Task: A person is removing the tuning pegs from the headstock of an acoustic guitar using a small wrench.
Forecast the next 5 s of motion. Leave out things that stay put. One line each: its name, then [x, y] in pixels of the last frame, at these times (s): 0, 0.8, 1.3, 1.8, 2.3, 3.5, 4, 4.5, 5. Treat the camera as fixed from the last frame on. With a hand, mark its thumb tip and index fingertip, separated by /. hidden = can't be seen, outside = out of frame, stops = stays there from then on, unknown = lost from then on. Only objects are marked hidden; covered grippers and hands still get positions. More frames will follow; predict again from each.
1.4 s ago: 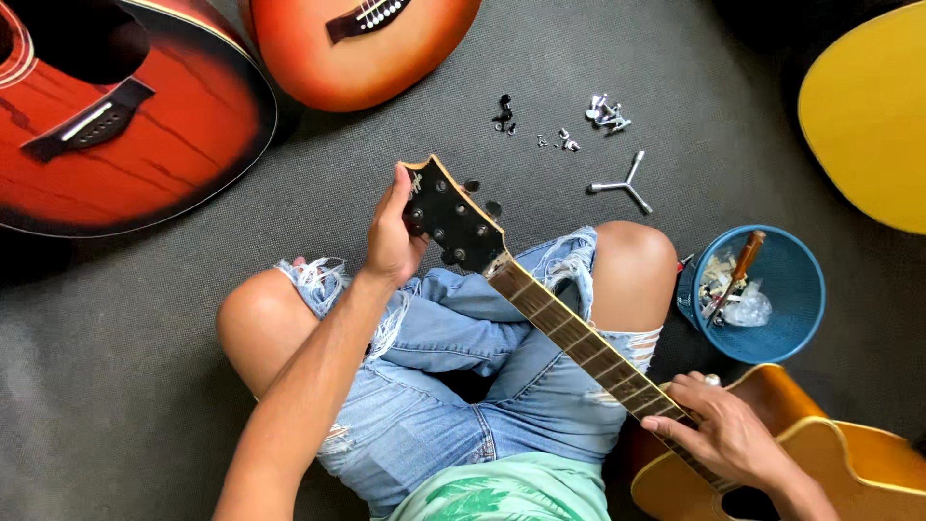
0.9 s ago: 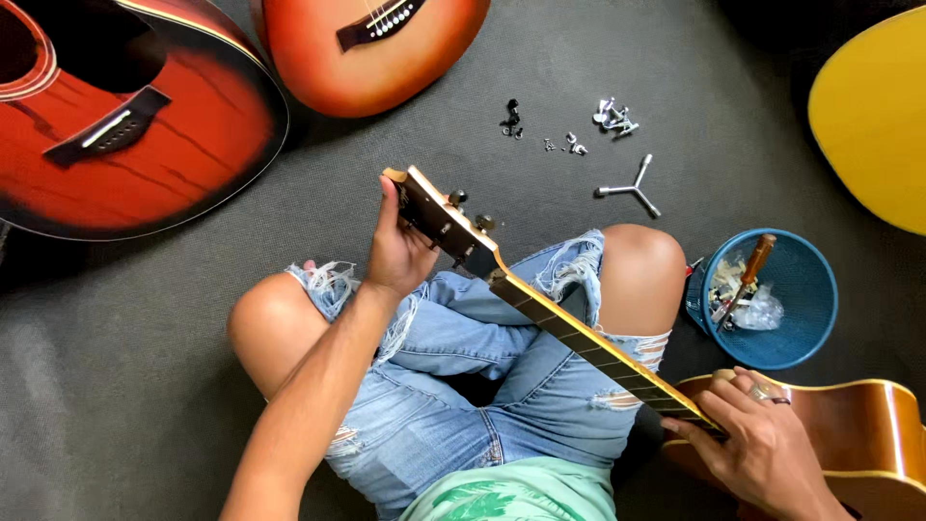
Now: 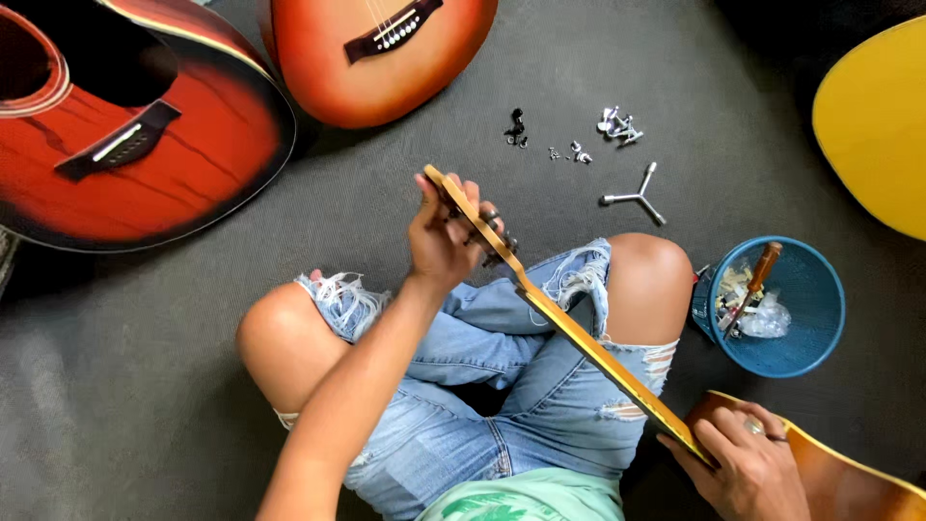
acoustic guitar with amber wooden body: [637, 394] [613, 413] [584, 434] [576, 428] [593, 428] [615, 403] [609, 407] stops
black tuning peg: [476, 234] [476, 234] [476, 234] [476, 234] [476, 234] [537, 209] [523, 214] [517, 220] [514, 218]
left hand: [420, 176]/[456, 198] [401, 180]/[450, 220] [392, 181]/[439, 231] [396, 175]/[440, 225] [411, 174]/[484, 172] [423, 188]/[478, 148] [461, 240]/[466, 229] stops
right hand: [669, 436]/[709, 452] outside/[647, 453] [558, 376]/[539, 328] [467, 305]/[495, 270] [499, 320]/[512, 320] [498, 244]/[494, 215] [488, 238]/[488, 216] [488, 232]/[482, 222] [487, 231]/[482, 222]

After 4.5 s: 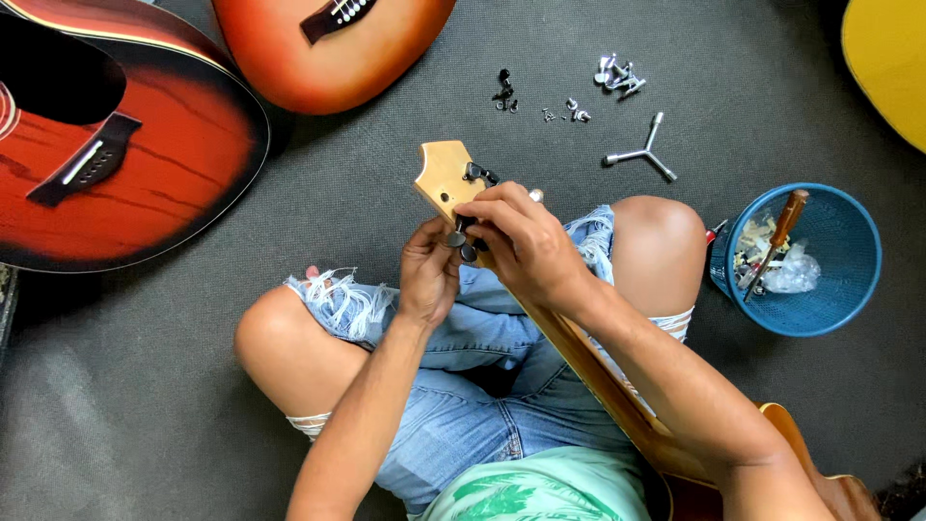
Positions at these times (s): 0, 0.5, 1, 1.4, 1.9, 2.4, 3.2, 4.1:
acoustic guitar with amber wooden body: [608, 394] [608, 395] [607, 393] [607, 390] [602, 386] [590, 379] [588, 378] [599, 381]
black tuning peg: [460, 232] [457, 229] [459, 233] [457, 228] [445, 231] [424, 225] [423, 230] [505, 173]
left hand: [451, 225]/[452, 221] [451, 226]/[449, 216] [453, 225]/[455, 215] [452, 225]/[452, 215] [457, 224]/[456, 215] [460, 219]/[461, 211] [460, 220]/[462, 210] [455, 208]/[464, 190]
right hand: [468, 221]/[459, 211] [466, 220]/[459, 211] [469, 217]/[458, 208] [468, 219]/[460, 209] [470, 221]/[460, 208] [470, 225]/[460, 205] [471, 221]/[464, 207] [539, 183]/[530, 164]

